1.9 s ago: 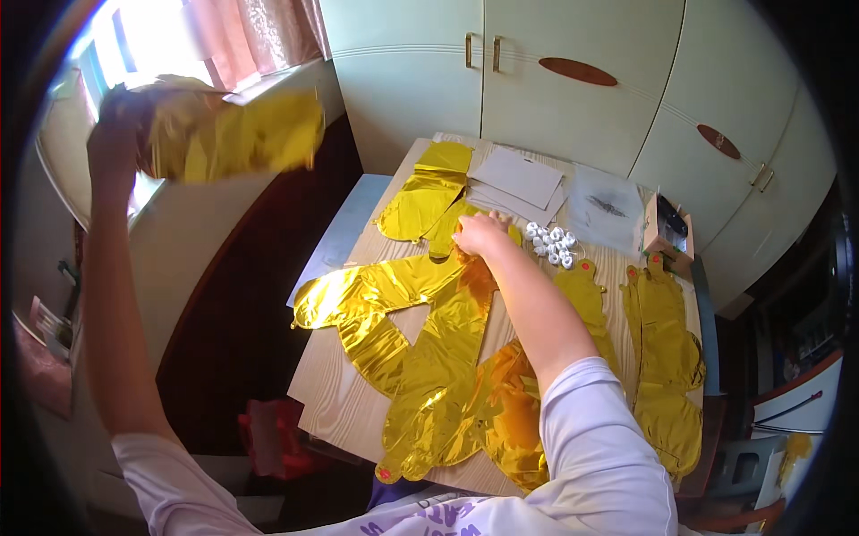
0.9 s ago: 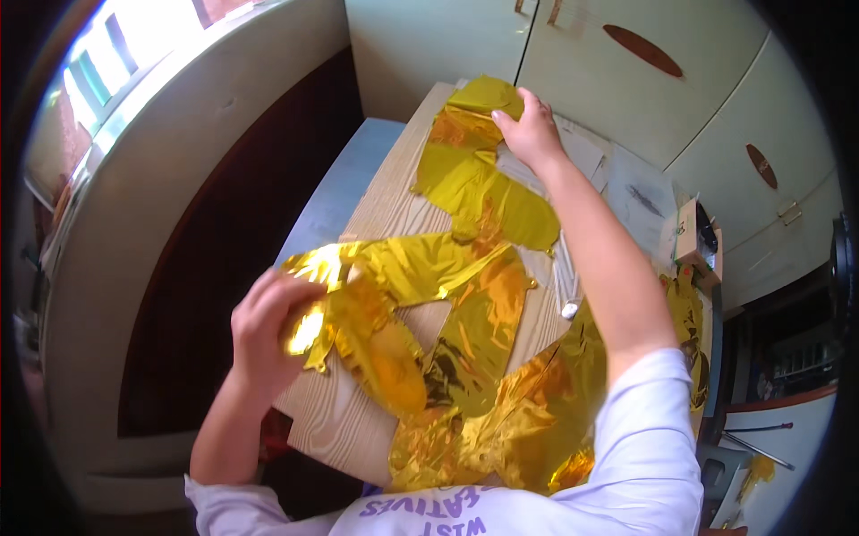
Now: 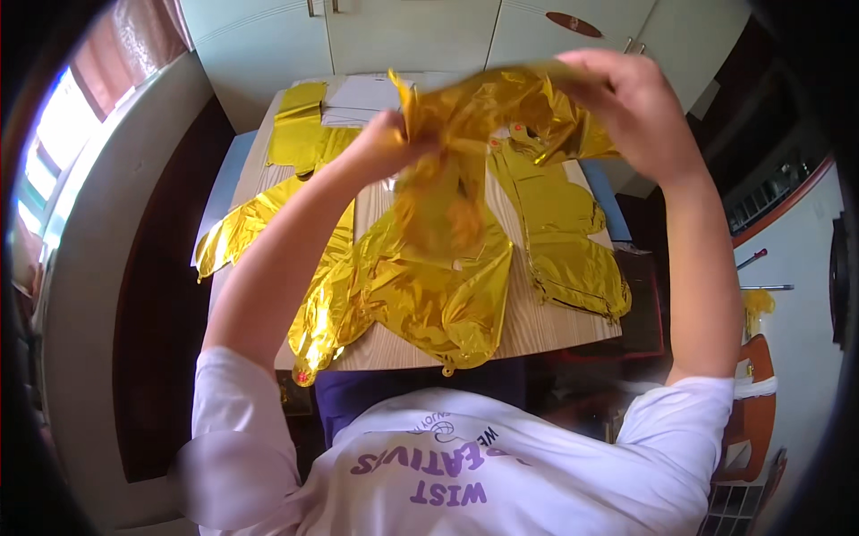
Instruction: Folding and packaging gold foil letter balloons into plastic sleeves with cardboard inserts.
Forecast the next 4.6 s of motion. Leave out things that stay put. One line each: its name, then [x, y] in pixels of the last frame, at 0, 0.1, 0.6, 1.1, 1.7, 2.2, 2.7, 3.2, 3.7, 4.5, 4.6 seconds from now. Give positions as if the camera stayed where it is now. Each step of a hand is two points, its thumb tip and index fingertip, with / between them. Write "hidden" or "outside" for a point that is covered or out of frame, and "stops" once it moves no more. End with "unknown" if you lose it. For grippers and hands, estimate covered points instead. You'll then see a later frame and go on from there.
gold foil L-shaped balloon: [463, 141] [487, 150] [445, 258] [439, 276] [440, 281] [448, 281] [455, 284] [453, 285] [447, 287] [464, 284] [464, 284]
left hand: [438, 151]/[434, 141] [444, 116]/[447, 102] [374, 273]/[386, 250] [382, 297]/[392, 273] [400, 319]/[413, 294] [398, 320]/[411, 294] unknown
right hand: [561, 86]/[549, 78] [586, 167]/[567, 143] [464, 327]/[456, 311] [476, 355]/[466, 337] [477, 288]/[473, 271] [512, 305]/[515, 296] [535, 341]/[549, 336] [528, 371]/[544, 386] [533, 362]/[521, 358] [569, 324]/[546, 334] [575, 322]/[549, 332]

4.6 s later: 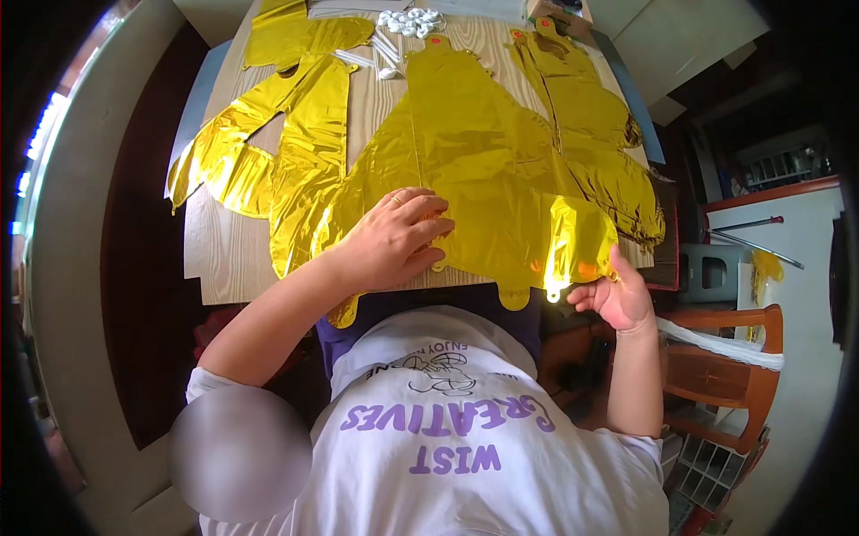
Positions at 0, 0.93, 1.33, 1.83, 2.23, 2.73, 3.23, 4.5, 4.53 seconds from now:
left hand: [434, 252]/[451, 225] [474, 201]/[481, 177] [474, 216]/[494, 191] [461, 215]/[495, 191] [454, 218]/[497, 187] [455, 209]/[497, 188] [458, 208]/[495, 189] [493, 230]/[522, 192] [494, 230]/[522, 191]
right hand: [610, 243]/[577, 250] [582, 262]/[580, 257] [584, 261]/[578, 260] [507, 275]/[510, 260] [541, 255]/[537, 237] [523, 246]/[519, 211] [517, 249]/[513, 213] [528, 286]/[522, 268] [527, 286]/[521, 268]

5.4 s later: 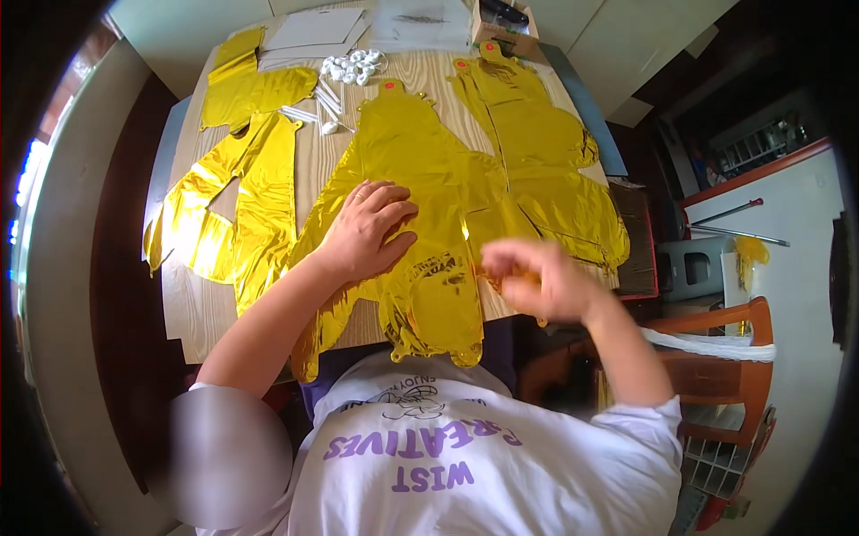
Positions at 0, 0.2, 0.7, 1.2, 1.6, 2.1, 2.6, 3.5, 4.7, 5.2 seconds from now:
large gold foil letter balloon: [403, 201] [422, 193] [416, 195] [419, 195] [419, 194] [384, 210] [386, 217] [410, 194] [411, 204] [412, 209]
left hand: [409, 236]/[413, 207] [410, 236]/[414, 207] [415, 236]/[416, 209] [412, 236]/[416, 208] [407, 231]/[411, 202] [345, 252]/[346, 227] [344, 251]/[346, 226] [425, 264]/[425, 202] [395, 261]/[413, 196] [385, 170]/[404, 146]
right hand: [503, 291]/[487, 259] [491, 168]/[503, 155] [466, 172]/[458, 161] [463, 202]/[452, 166] [463, 205]/[450, 168] [465, 202]/[451, 162] [462, 196]/[447, 158] [514, 215]/[534, 200] [447, 231]/[450, 188] [447, 236]/[449, 192]

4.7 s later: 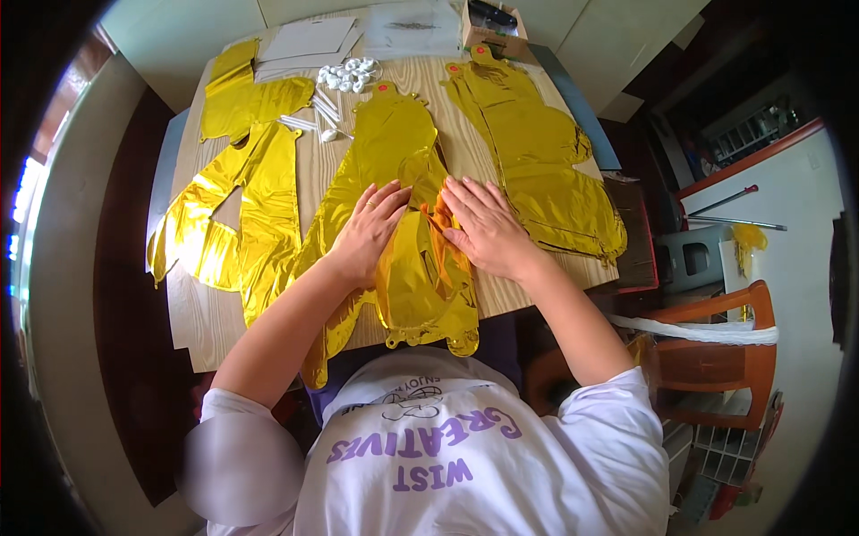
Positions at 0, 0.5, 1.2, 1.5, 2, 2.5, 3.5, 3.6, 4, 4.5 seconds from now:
large gold foil letter balloon: [409, 208] [411, 212] [411, 224] [411, 226] [398, 225] [385, 232] [425, 213] stops
left hand: [397, 264]/[411, 199] [383, 175]/[400, 151] [441, 171]/[447, 147] [441, 170]/[445, 145] [351, 239]/[347, 238] [316, 344]/[332, 342] [390, 242]/[394, 209] [387, 238]/[390, 204] [374, 208]/[374, 181] [378, 213]/[379, 181]
right hand: [446, 232]/[447, 190] [446, 236]/[446, 193] [467, 324]/[462, 263] [468, 289]/[461, 240] [443, 262]/[441, 220] [400, 329]/[381, 302] [418, 286]/[410, 261] [409, 304]/[399, 278] [411, 319]/[396, 292] [430, 298]/[417, 272]

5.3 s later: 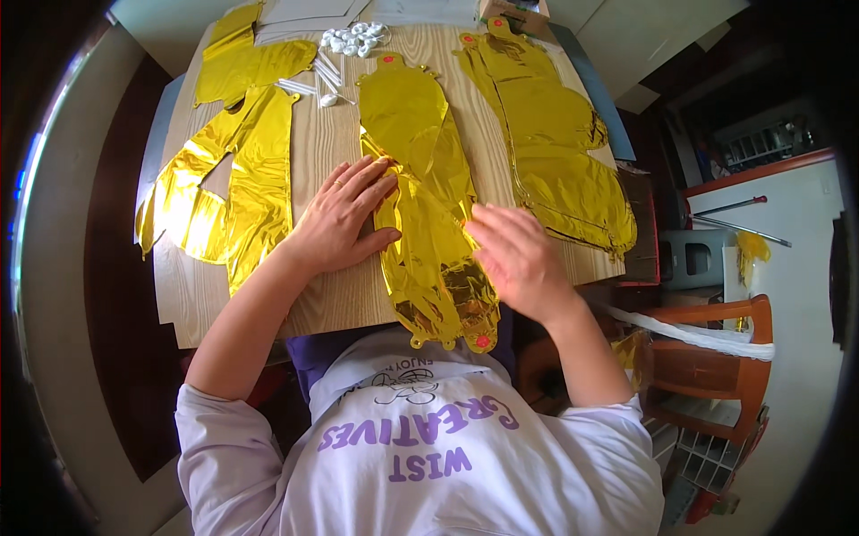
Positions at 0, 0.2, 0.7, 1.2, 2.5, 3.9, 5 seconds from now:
right hand: [482, 252]/[474, 226] [484, 283]/[480, 258] [457, 277]/[453, 255] [399, 302]/[387, 274] [458, 274]/[460, 235] [469, 237]/[461, 207] [469, 274]/[469, 237]

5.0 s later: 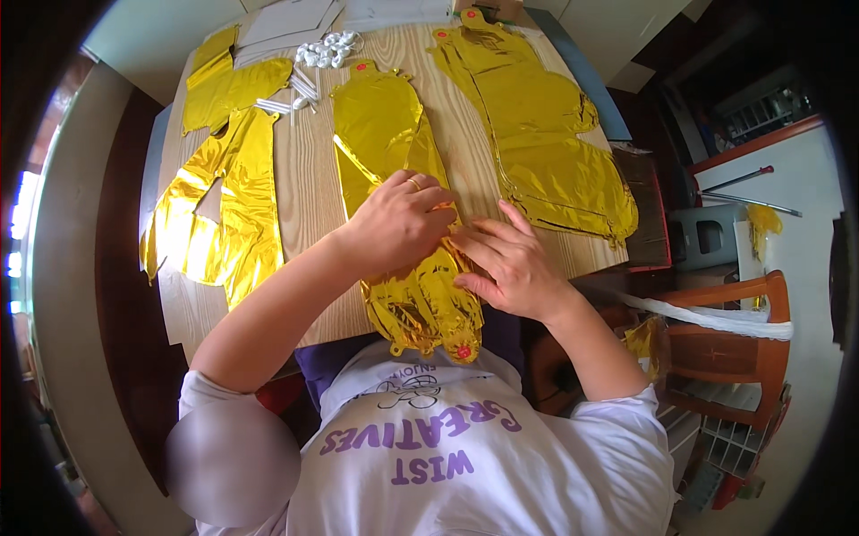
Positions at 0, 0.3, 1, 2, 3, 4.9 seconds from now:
large gold foil letter balloon: [405, 208] [403, 209] [408, 210] [406, 207] [413, 198] [409, 190]
printed cardboard insert: [286, 20] [286, 20] [286, 20] [286, 20] [286, 20] [392, 43]
left hand: [439, 229]/[448, 211] [431, 166]/[440, 149] [429, 222]/[443, 181] [400, 217]/[402, 188] [395, 262]/[388, 206] [395, 248]/[391, 201]
right hand: [459, 275]/[456, 237] [462, 269]/[458, 237] [467, 279]/[456, 234] [464, 284]/[462, 263] [457, 242]/[449, 209] [423, 81]/[424, 81]

